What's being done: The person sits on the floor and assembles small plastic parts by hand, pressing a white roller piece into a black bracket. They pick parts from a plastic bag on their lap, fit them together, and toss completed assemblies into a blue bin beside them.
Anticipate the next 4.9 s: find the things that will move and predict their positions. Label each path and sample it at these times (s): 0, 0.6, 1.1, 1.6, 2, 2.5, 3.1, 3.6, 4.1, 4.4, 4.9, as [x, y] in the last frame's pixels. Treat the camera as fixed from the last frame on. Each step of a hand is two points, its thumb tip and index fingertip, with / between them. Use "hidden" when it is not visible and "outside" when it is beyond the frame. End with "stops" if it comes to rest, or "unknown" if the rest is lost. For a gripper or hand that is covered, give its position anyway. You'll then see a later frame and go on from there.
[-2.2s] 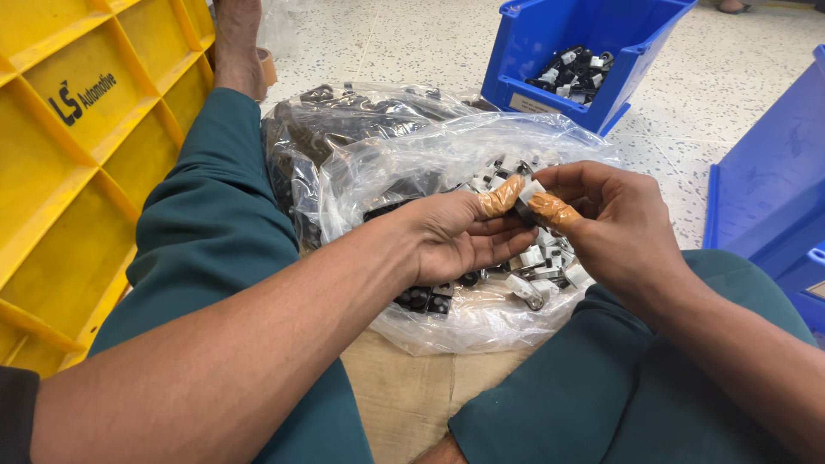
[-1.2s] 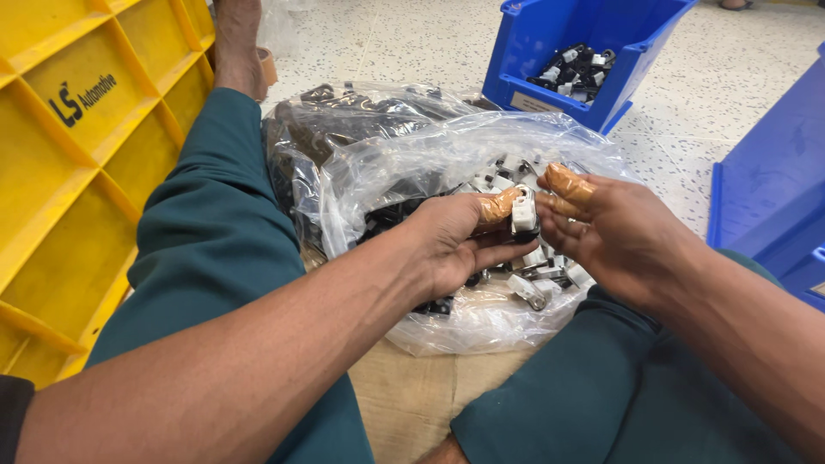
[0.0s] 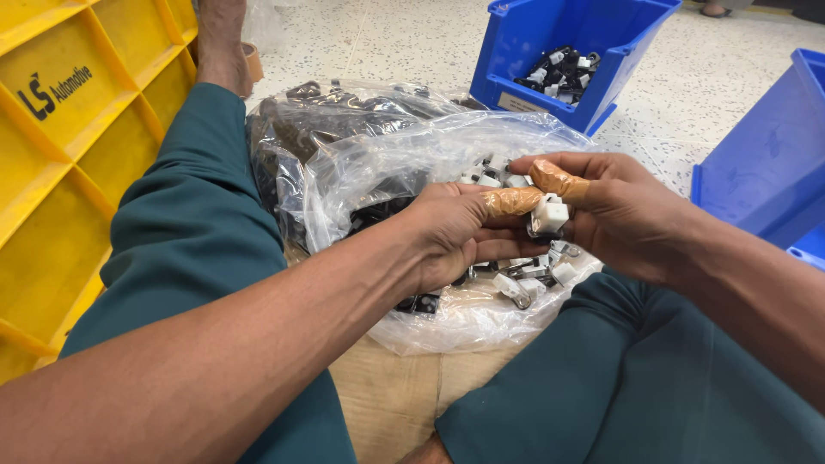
black and white roller bracket assembly: [548, 217] [543, 232] [506, 207] [507, 217] [521, 226] [520, 215] hidden hidden hidden hidden hidden
white roller piece: hidden hidden hidden hidden hidden hidden hidden [510, 275] [518, 194] [515, 198] [528, 226]
black plastic bracket: hidden hidden hidden hidden hidden hidden hidden hidden [483, 189] [489, 182] [520, 195]
left hand: [525, 190]/[534, 201] [535, 209]/[545, 217] [524, 216]/[514, 207] [509, 226]/[531, 225] [536, 244]/[542, 239] [522, 237]/[535, 227] [444, 251]/[456, 233] [460, 222]/[459, 223] [478, 208]/[482, 181] [487, 207]/[489, 195] [491, 205]/[506, 186]
right hand: [556, 177]/[526, 179] [526, 184]/[502, 191] [541, 216]/[523, 214] [527, 220]/[521, 223] [537, 224]/[526, 208] [547, 204]/[524, 197] [544, 212]/[532, 188] [515, 280]/[502, 261] [533, 208]/[516, 182] [521, 213]/[512, 190] [545, 216]/[520, 207]

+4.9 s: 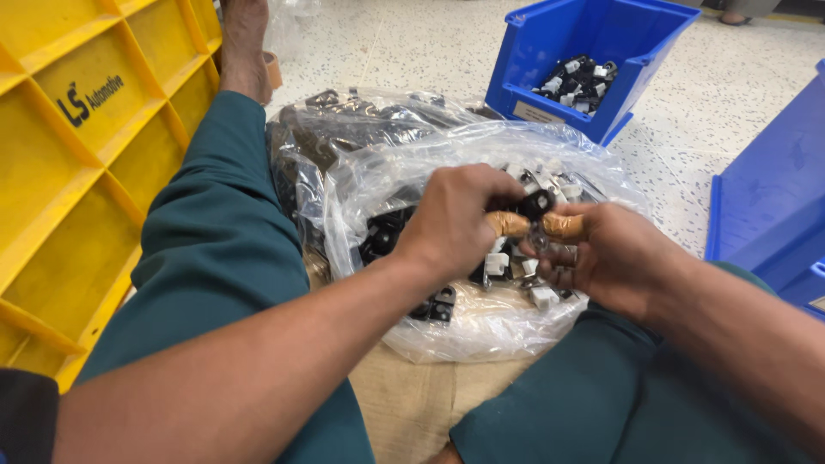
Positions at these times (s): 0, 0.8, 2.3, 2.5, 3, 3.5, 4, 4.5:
white roller piece: [541, 235] [547, 189] [559, 222] [566, 230] [567, 232] [535, 188] [519, 212] [540, 223]
black plastic bracket: [534, 204] [531, 208] [543, 237] [553, 247] [556, 250] [526, 205] [537, 240] [560, 258]
left hand: [504, 213]/[520, 194] [516, 214]/[523, 200] [541, 196]/[553, 205] [544, 206]/[555, 216] [537, 193]/[545, 202] [508, 167]/[523, 200] [533, 227]/[551, 218] [549, 245]/[563, 240]
right hand: [559, 224]/[534, 215] [567, 212]/[550, 189] [578, 187]/[547, 190] [566, 191]/[534, 190] [553, 185]/[522, 188] [559, 198]/[543, 201] [552, 215]/[541, 227] [560, 216]/[542, 212]

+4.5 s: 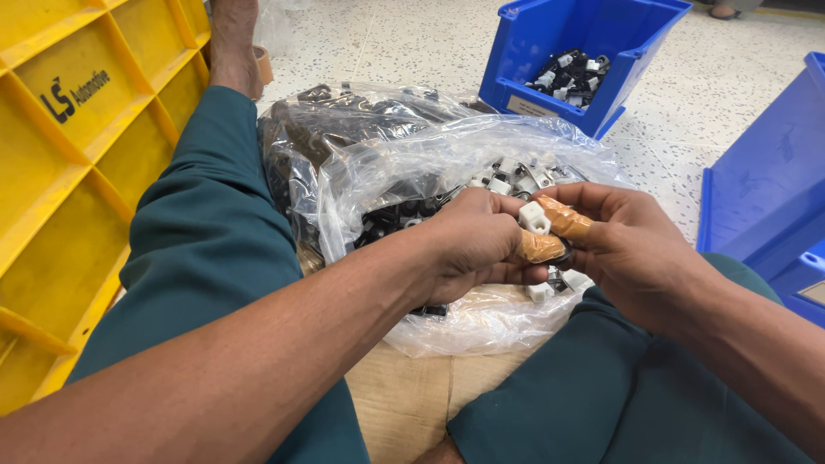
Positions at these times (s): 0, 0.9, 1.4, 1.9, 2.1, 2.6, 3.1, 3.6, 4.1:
white roller piece: hidden [493, 259] [488, 260] [473, 265] [477, 248] [480, 227] [488, 205] [505, 233] [492, 194]
black plastic bracket: hidden hidden hidden hidden [456, 212] [437, 242] [462, 188] [496, 209] [489, 225]
left hand: [544, 239]/[557, 234] [453, 234]/[456, 213] [461, 258]/[469, 247] [448, 247]/[440, 239] [454, 210]/[443, 197] [446, 225]/[448, 226] [466, 209]/[468, 203] [463, 219]/[486, 196] [478, 218]/[486, 214]
right hand: [554, 210]/[536, 207] outside/[649, 16] [484, 268]/[498, 253] [479, 273]/[476, 258] [478, 254]/[481, 249] [476, 241]/[475, 217] [491, 219]/[489, 201] [515, 222]/[499, 218] [504, 215]/[498, 205]

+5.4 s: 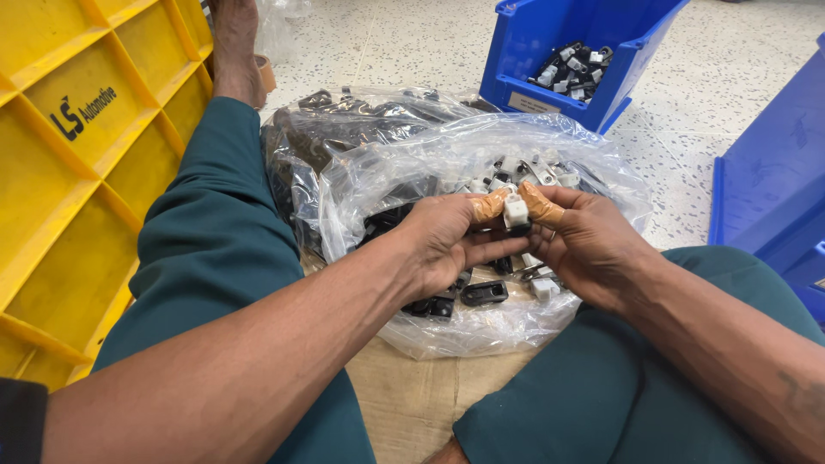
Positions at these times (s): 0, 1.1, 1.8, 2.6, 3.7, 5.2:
white roller piece: [516, 211] [544, 224] [507, 188] [518, 214] [516, 186] hidden
black plastic bracket: [516, 229] [539, 244] [519, 209] [536, 243] [502, 197] hidden
left hand: [499, 201]/[512, 206] [525, 207]/[539, 215] [521, 208]/[520, 208] [525, 234]/[542, 223] [537, 203]/[527, 188] [469, 218]/[463, 209]
right hand: [530, 195]/[515, 192] [531, 188]/[508, 189] [547, 204]/[538, 210] [543, 218]/[529, 211] [558, 176]/[529, 202] [551, 300]/[527, 280]

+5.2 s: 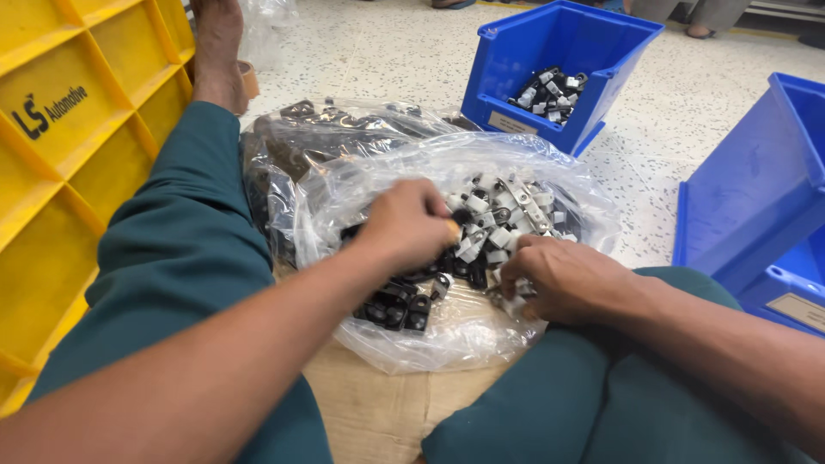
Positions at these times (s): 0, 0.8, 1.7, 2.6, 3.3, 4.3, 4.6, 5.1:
white roller piece: hidden [468, 296] [462, 267] [471, 232] [488, 206] [506, 201] [501, 197] [505, 208]
black plastic bracket: hidden [442, 223] [439, 244] [445, 241] [467, 196] [490, 226] [493, 223] [500, 223]
left hand: [449, 231]/[443, 223] [428, 223]/[436, 220] [431, 223]/[436, 223] [444, 224]/[449, 227] [465, 218]/[473, 210] [476, 224]/[483, 210] [483, 214]/[493, 196] [486, 200]/[496, 200]
right hand: [527, 315]/[504, 294] [491, 300]/[453, 283] [455, 294]/[457, 253] [475, 249]/[472, 217] [497, 226]/[488, 197] [511, 215]/[506, 198] [508, 218]/[509, 203] [534, 219]/[521, 209]

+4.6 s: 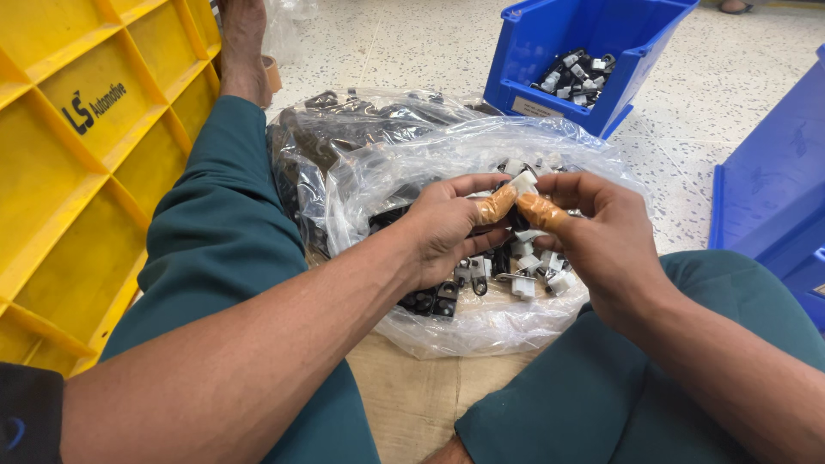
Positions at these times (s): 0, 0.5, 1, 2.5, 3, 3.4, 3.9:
white roller piece: [523, 186] [528, 197] [524, 205] [555, 228] [513, 206] [520, 204] [543, 211]
black plastic bracket: [516, 213] [523, 212] [523, 224] [545, 247] [504, 215] [535, 230] [563, 246]
left hand: [506, 203]/[515, 185] [508, 188]/[519, 188] [515, 197]/[532, 202] [542, 207]/[550, 219] [529, 224]/[510, 201] [528, 228]/[545, 207] [557, 234]/[563, 225]
right hand: [532, 207]/[532, 191] [558, 208]/[544, 198] [554, 194]/[534, 198] [552, 183]/[525, 190] [552, 217]/[533, 216] [548, 213]/[539, 215] [563, 204]/[549, 198]

